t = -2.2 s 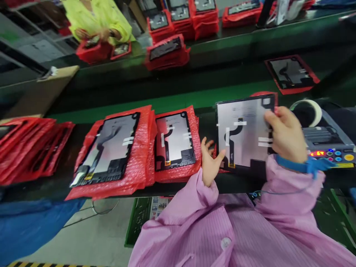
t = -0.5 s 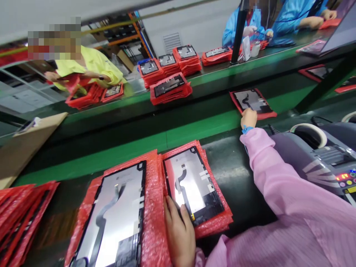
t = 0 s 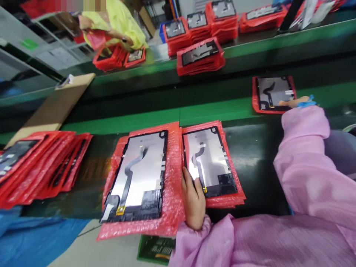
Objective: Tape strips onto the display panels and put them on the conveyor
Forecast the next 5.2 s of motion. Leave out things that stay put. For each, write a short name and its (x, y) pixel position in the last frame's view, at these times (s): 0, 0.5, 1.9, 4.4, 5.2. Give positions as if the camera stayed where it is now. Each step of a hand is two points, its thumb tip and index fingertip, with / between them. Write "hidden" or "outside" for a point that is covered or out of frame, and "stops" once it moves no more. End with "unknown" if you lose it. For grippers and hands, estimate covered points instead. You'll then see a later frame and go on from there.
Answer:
display panel on red bubble wrap: (289, 100) (275, 116) (265, 163) stops
left hand: (195, 179)/(185, 165) (206, 185)/(198, 169) (265, 192)/(255, 173) (274, 176)/(266, 160) (277, 172)/(266, 157)

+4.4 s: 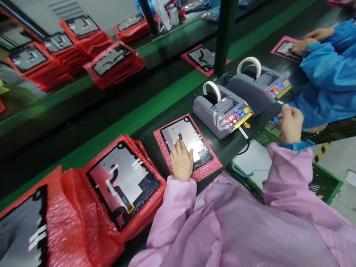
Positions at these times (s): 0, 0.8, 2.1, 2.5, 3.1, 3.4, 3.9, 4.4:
display panel on red bubble wrap: (186, 143) (186, 143) (184, 143) (186, 143) (121, 167) (121, 175) stops
long white tape strip: hidden hidden hidden (176, 151) (93, 186) (97, 193) hidden hidden
short white tape strip: hidden (174, 134) (172, 136) (172, 136) (105, 150) (110, 161) stops
left hand: (191, 149)/(182, 141) (191, 145)/(181, 138) (181, 148)/(174, 143) (177, 160)/(173, 149) (106, 202)/(83, 199) (104, 209)/(97, 197) (110, 207)/(112, 195) (109, 206)/(111, 195)

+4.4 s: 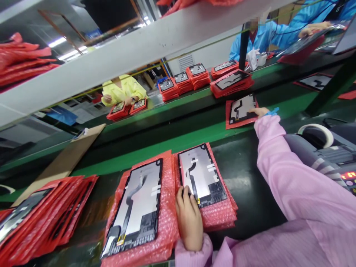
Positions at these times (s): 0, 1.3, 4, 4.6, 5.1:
short white tape strip: hidden outside outside (247, 156) (246, 155)
left hand: (189, 196)/(189, 187) (255, 200)/(249, 187) (256, 174)/(251, 163) stops

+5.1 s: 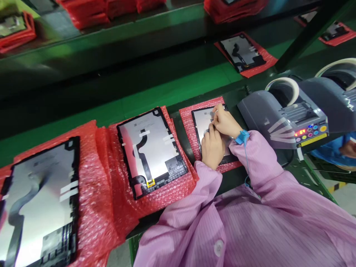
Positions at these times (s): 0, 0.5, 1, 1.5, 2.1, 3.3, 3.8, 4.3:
display panel on red bubble wrap: (214, 133) (214, 133) (214, 133) (214, 133) (215, 135) (152, 155) (153, 160) (153, 160)
display panel on red bubble wrap: (242, 53) (242, 53) (242, 53) (242, 53) (242, 53) (242, 53) (194, 67) (184, 65)
long white tape strip: hidden hidden hidden hidden (204, 139) (132, 165) (135, 163) (135, 163)
short white tape strip: (212, 120) (213, 120) (213, 120) (212, 122) (210, 123) (140, 137) (144, 139) (144, 139)
left hand: (220, 138)/(216, 131) (220, 139)/(217, 130) (220, 139)/(216, 127) (220, 139)/(216, 130) (205, 147)/(198, 136) (138, 194)/(127, 176) stops
right hand: (216, 123)/(212, 113) (215, 119)/(216, 110) (214, 122)/(215, 114) (215, 123)/(211, 115) (217, 113)/(222, 113) (151, 116)/(162, 115) (208, 73)/(218, 66) (192, 65)/(199, 63)

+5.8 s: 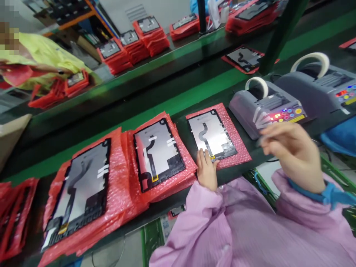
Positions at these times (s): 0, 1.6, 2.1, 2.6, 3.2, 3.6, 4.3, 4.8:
short white tape strip: hidden hidden (346, 107) (255, 117) (201, 123) (199, 123) (149, 137) (149, 137)
left hand: (217, 160)/(208, 150) (208, 149)/(203, 145) (212, 137)/(206, 129) (212, 137)/(205, 129) (212, 137)/(204, 128) (212, 136)/(205, 129) (207, 140)/(201, 132) (207, 145)/(198, 135)

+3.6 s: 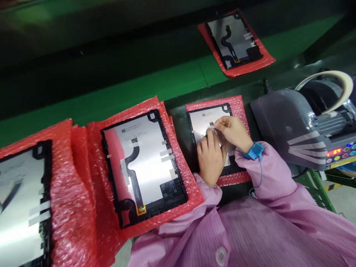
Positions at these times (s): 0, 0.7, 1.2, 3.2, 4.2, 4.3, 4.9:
display panel on red bubble wrap: (216, 141) (215, 141) (220, 142) (141, 168) stops
display panel on red bubble wrap: (234, 40) (234, 40) (234, 40) hidden (223, 143) stops
short white tape strip: (211, 128) (130, 141) stops
long white tape strip: (324, 173) (324, 173) (324, 173) hidden (325, 170) outside (211, 147)
left hand: (222, 145)/(213, 131) (216, 150)/(208, 136) (214, 155)/(205, 141) (112, 202)/(109, 181) (225, 171)/(216, 159) (224, 173)/(216, 160) (210, 164)/(211, 154)
right hand: (214, 124)/(215, 128) (232, 115)/(237, 109) (226, 109)/(236, 103) unknown

